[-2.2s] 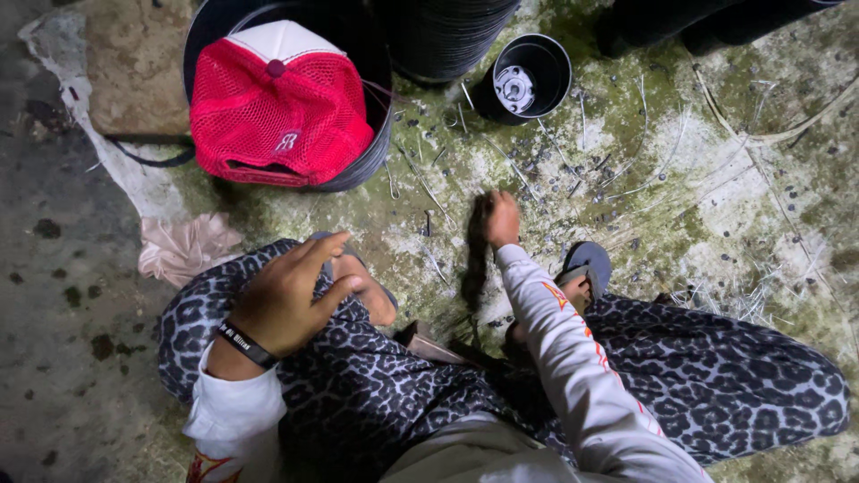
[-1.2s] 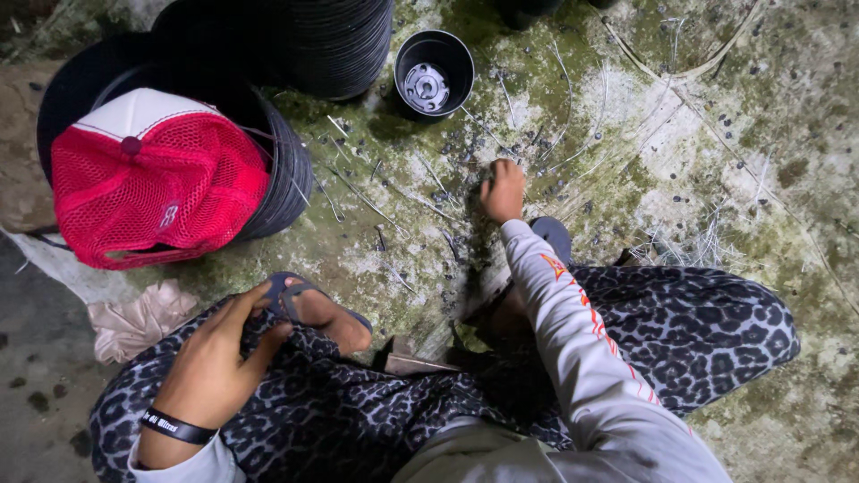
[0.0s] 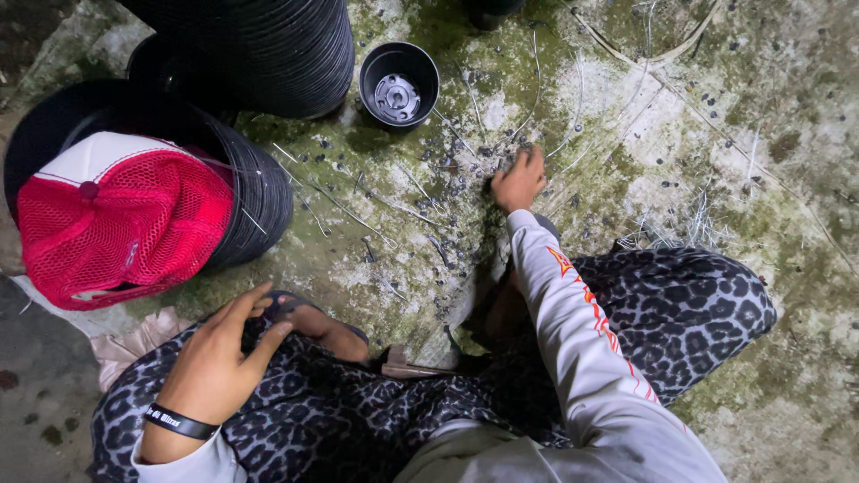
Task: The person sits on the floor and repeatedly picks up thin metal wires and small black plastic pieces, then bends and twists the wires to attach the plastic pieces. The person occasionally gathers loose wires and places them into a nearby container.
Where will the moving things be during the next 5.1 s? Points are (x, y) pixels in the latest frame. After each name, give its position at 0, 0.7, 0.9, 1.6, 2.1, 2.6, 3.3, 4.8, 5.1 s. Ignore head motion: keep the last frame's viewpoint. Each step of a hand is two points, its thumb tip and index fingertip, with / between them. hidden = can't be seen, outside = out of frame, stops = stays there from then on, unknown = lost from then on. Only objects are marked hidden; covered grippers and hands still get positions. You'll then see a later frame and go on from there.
bent wire hanger with looped hook: (221, 172) (221, 172) (221, 172) (221, 172) (301, 155) (305, 155) (254, 127) (172, 131) (179, 113)
left hand: (284, 328)/(266, 282) (277, 337)/(258, 290) (278, 339)/(259, 293) (255, 239)/(218, 171) (268, 192)/(251, 156) (266, 188)/(252, 174) (147, 193)/(157, 187) (210, 214)/(217, 189) (192, 219)/(188, 179)
right hand: (501, 170)/(523, 148) (524, 194)/(553, 174) (529, 194)/(557, 172) (368, 199)/(364, 170) (315, 186)/(304, 147) (339, 156)/(312, 148) (310, 204)/(288, 144) (286, 220)/(282, 222) (299, 200)/(296, 206)

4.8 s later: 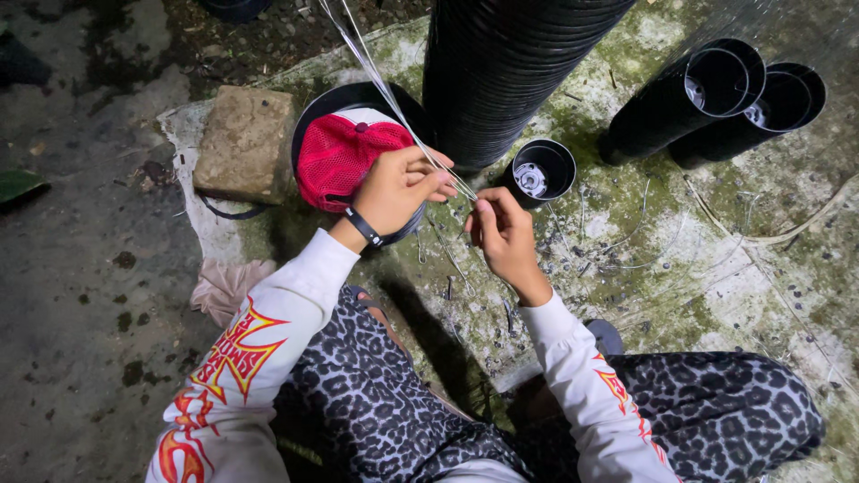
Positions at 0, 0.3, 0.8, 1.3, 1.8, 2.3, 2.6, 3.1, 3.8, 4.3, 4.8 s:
bent wire hanger with looped hook: (409, 131) (418, 124) (372, 136) (376, 132) (373, 141) (381, 143) (363, 184) (436, 183) stops
tangled bunch of thin silver wires: (744, 409) (744, 409) (744, 409) (744, 409) (744, 409) (744, 409) (744, 409) (744, 409) (744, 409) (744, 409) (753, 433)
left hand: (441, 176)/(450, 165) (430, 174)/(439, 151) (354, 125)/(369, 118) (367, 160)/(364, 159) (374, 173)/(361, 164) (383, 169)/(367, 171) (378, 162)/(368, 164) (474, 230)/(478, 224) (623, 298)/(614, 309) (579, 322)/(567, 325) (641, 370)/(625, 361)
right hand: (480, 202)/(472, 203) (491, 194)/(484, 199) (485, 198)/(485, 201) (464, 191)/(468, 192) (459, 189)/(470, 185) (460, 198)/(481, 184) (550, 176)/(574, 170) (749, 434)/(799, 449) (682, 412)/(671, 406) (703, 393)/(683, 389) (728, 404)/(721, 404)

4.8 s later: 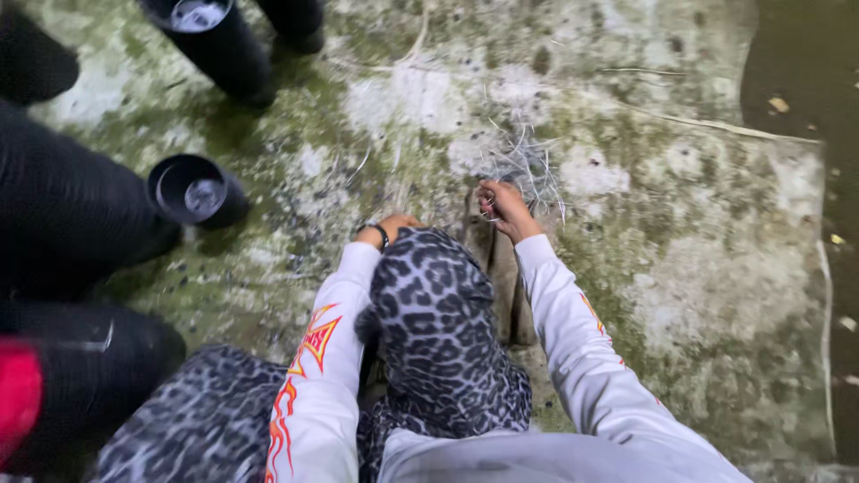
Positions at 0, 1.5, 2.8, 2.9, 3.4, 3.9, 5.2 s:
tangled bunch of thin silver wires: (526, 168) (588, 36) (536, 159) (535, 157) (533, 158) (534, 156) (667, 205)
left hand: (421, 225)/(414, 227) (580, 132)/(569, 110) (523, 197)/(521, 183) (526, 191)/(522, 183) (518, 183)/(520, 175) (540, 176)/(542, 164) (473, 99)/(464, 97)
right hand: (483, 180)/(481, 183) (539, 198)/(564, 169) (544, 202)/(545, 206) (543, 199)/(542, 196) (523, 212)/(526, 205) (540, 188)/(537, 191) (739, 190)/(724, 205)

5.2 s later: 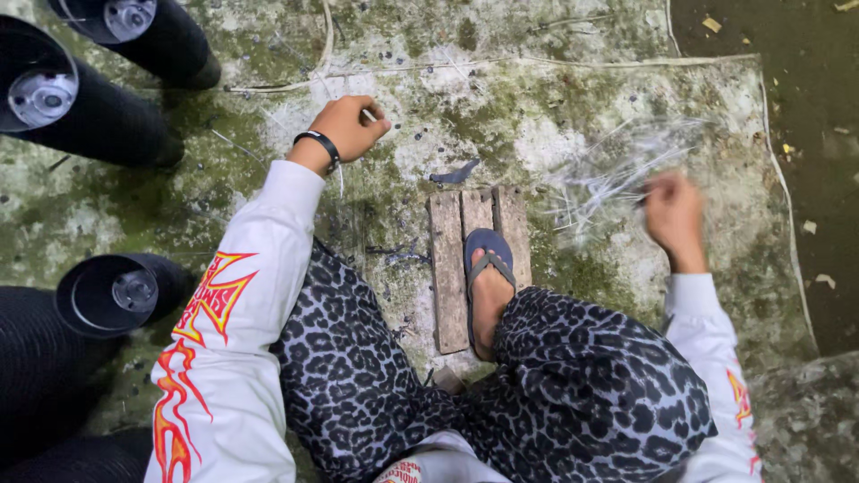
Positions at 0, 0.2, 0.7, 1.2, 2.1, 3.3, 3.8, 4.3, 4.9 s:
tangled bunch of thin silver wires: (624, 172) (624, 203) stops
thin silver wire hanger: hidden hidden hidden hidden hidden (460, 222) (429, 258) (427, 274) (442, 363)
left hand: (388, 124)/(377, 121) (378, 124)/(369, 120) (381, 134)/(370, 127) (418, 239)/(407, 220) (388, 300)/(369, 270) (338, 230)/(343, 224) (356, 283)/(339, 283) (419, 285)/(411, 287) (445, 385)/(438, 389)
right hand: (702, 166)/(688, 181) (776, 191)/(748, 190) (608, 226)/(616, 232) (501, 156)/(511, 135) (458, 115)/(456, 106) (550, 180)/(554, 188) (538, 204)/(538, 198) (555, 289)/(555, 271) (529, 248)/(523, 232)

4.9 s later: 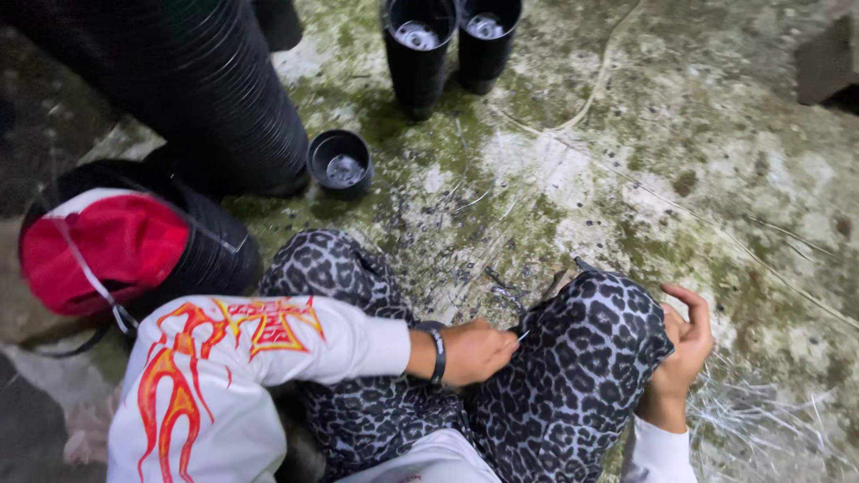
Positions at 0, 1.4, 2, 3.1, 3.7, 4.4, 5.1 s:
thin silver wire hanger: (523, 335) (546, 326) (545, 309) (671, 209) (624, 144) (521, 118) (488, 132)
left hand: (515, 350)/(502, 355) (529, 357)/(517, 350) (536, 330)/(507, 322) (630, 185)/(656, 204) (580, 44)/(584, 72) (458, 27)/(464, 43) (461, 45)/(462, 65)
right hand: (664, 307)/(669, 291) (691, 282)/(689, 283) (673, 221)/(675, 227) (703, 222)/(692, 229) (657, 220)/(636, 208) (583, 211)/(571, 209) (562, 246)/(547, 248)

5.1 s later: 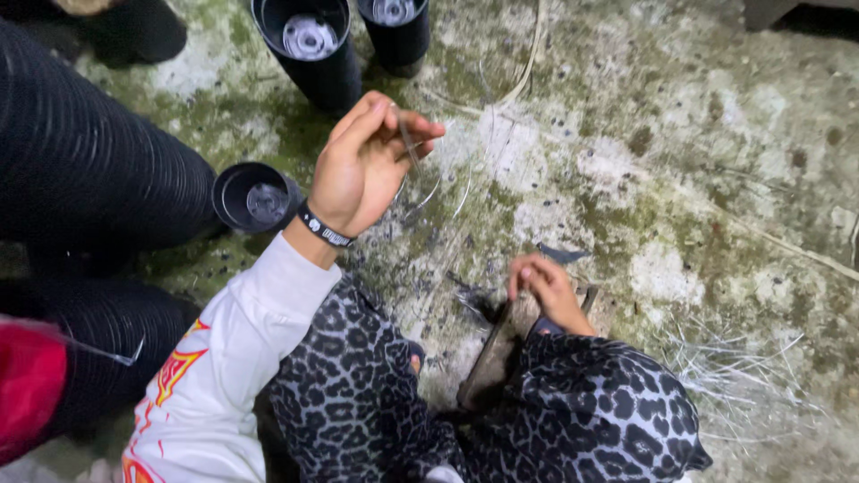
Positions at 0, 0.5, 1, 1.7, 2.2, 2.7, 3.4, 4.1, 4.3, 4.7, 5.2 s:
thin silver wire hanger: (427, 174) (467, 191) (532, 218) (567, 439) (507, 325) (483, 321) (453, 312) (448, 304) (450, 303) stops
left hand: (376, 102)/(382, 126) (424, 114)/(434, 122) (412, 98)/(422, 111) (458, 220)/(462, 222) (493, 342)/(500, 317) (469, 336)/(479, 326) (446, 316)/(449, 308) (446, 297)/(445, 296) (448, 296)/(446, 292) (446, 299)/(447, 286) (449, 307)/(451, 293)
right hand: (524, 271)/(510, 273) (518, 268)/(512, 239) (614, 254)/(608, 230) outside (526, 279)/(525, 288) (500, 308)/(495, 302) (452, 325)/(451, 314) (445, 318)/(462, 300) (446, 319)/(455, 306) (460, 317)/(458, 305) (458, 311)/(459, 306)

